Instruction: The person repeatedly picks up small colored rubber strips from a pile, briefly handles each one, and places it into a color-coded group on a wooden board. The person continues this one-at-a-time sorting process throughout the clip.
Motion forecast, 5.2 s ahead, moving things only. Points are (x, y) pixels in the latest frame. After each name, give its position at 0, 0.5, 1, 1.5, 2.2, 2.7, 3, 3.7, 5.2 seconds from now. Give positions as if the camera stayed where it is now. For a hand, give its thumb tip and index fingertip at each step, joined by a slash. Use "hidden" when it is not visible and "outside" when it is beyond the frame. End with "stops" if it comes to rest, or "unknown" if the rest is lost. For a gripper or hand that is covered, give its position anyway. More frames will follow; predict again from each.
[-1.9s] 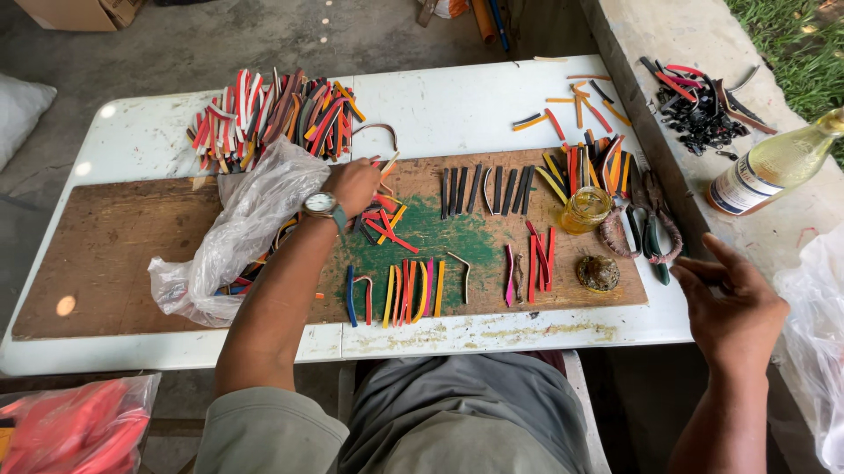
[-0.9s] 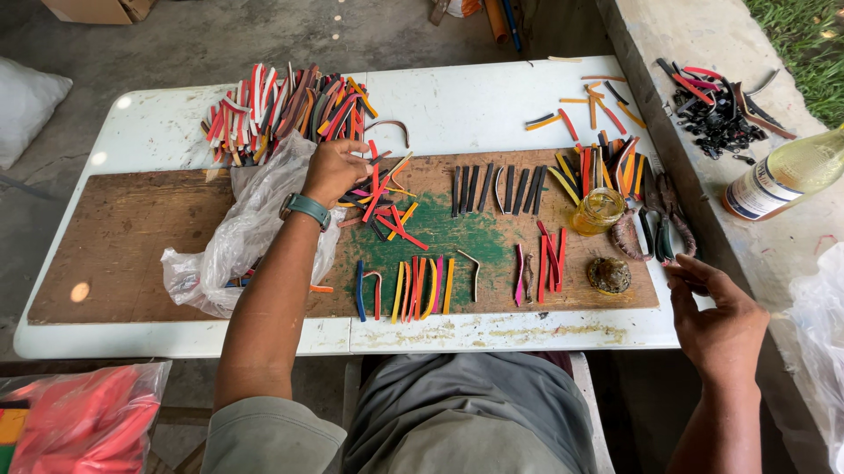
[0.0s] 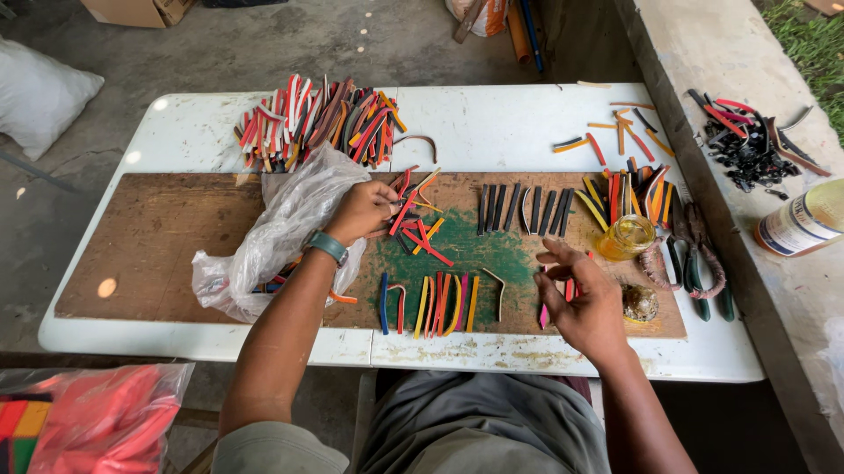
long red rubber strip: (427, 248) (427, 248) (432, 233) (478, 224) (552, 312) (548, 312) (534, 308) (531, 303) (551, 288)
short black rubber strip: (393, 207) (474, 176) (570, 139) stops
left hand: (394, 211)/(393, 199) (501, 171)/(500, 158) (429, 231)/(426, 230) (462, 235)/(470, 208) (520, 313)/(540, 263) (520, 312)/(538, 263) (519, 313)/(532, 278) (504, 329)/(523, 271) (527, 310)/(546, 250)
right hand: (541, 278)/(550, 244) (612, 278)/(630, 242) (622, 269)/(621, 233) (641, 272)/(638, 238) (567, 337)/(574, 266) (559, 356)/(558, 303) (626, 276)/(637, 247) (625, 251)/(626, 233) (542, 387)/(532, 350)

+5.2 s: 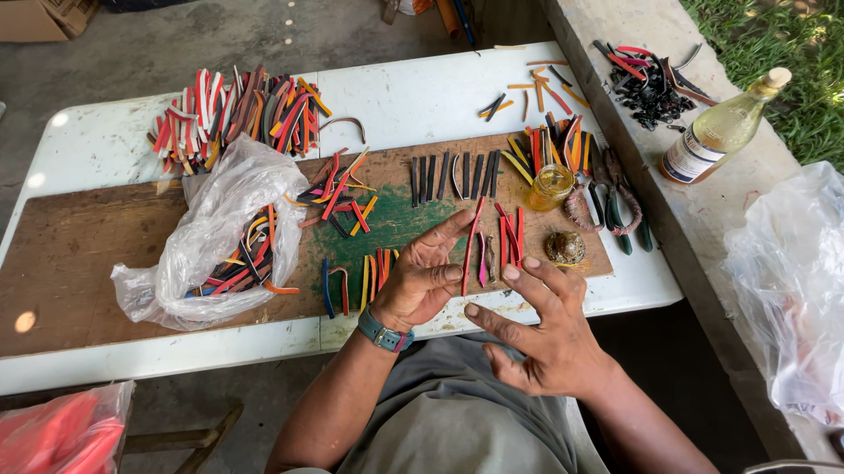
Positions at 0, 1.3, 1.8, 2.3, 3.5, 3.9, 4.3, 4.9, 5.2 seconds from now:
red rubber strip with pale edge: (335, 198) (335, 198) (335, 198) (335, 198) (335, 198) (335, 198) (342, 167) (402, 201) (435, 224)
short yellow rubber strip: (363, 216) (363, 216) (363, 216) (374, 193) (483, 93) stops
short red rubber strip: (359, 216) (359, 216) hidden hidden (406, 178) (469, 129) (548, 67) stops
left hand: (461, 273)/(474, 214) (464, 271)/(470, 234) (356, 205)/(362, 194) (380, 198)/(376, 194) (395, 190)/(388, 195) (351, 175)/(340, 163) (343, 182)/(331, 173) (402, 206)/(405, 190) (428, 228)/(431, 199)
right hand: (486, 344)/(468, 309) (571, 269)/(603, 222) (584, 251)/(605, 206) (565, 222)/(575, 181) (570, 242)/(579, 207) (574, 228)/(585, 191) (552, 218)/(544, 186) (560, 215)/(557, 188) (548, 237)/(542, 193)

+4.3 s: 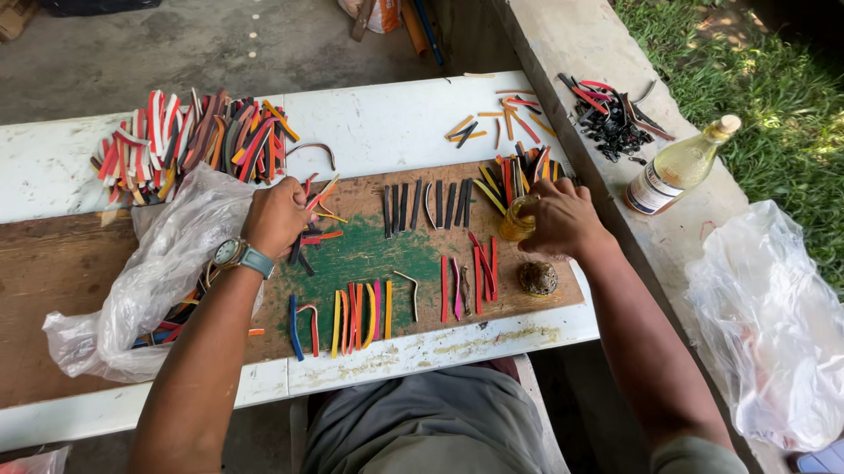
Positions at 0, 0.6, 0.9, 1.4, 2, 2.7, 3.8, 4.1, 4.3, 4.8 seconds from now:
red rubber strip with pale edge: (311, 203) (377, 246) (412, 272) (437, 312) (431, 311) (431, 295) (433, 294) (432, 298) (435, 297) (425, 309)
left hand: (313, 213)/(299, 204) (375, 244)/(379, 227) (404, 270)/(407, 240) (431, 309)/(438, 269) (426, 309)/(435, 271) (423, 314)/(430, 263) (420, 326)/(434, 260) (420, 326)/(432, 264) (430, 322)/(434, 267) (423, 329)/(426, 286)
right hand: (526, 253)/(519, 220) (535, 253)/(531, 225) (527, 283)/(519, 237) (469, 336)/(467, 266) (464, 325)/(462, 272) (451, 367)/(440, 312) (451, 384)/(438, 347) (455, 358)/(444, 322) (489, 352)/(485, 315) (529, 326)/(537, 289)

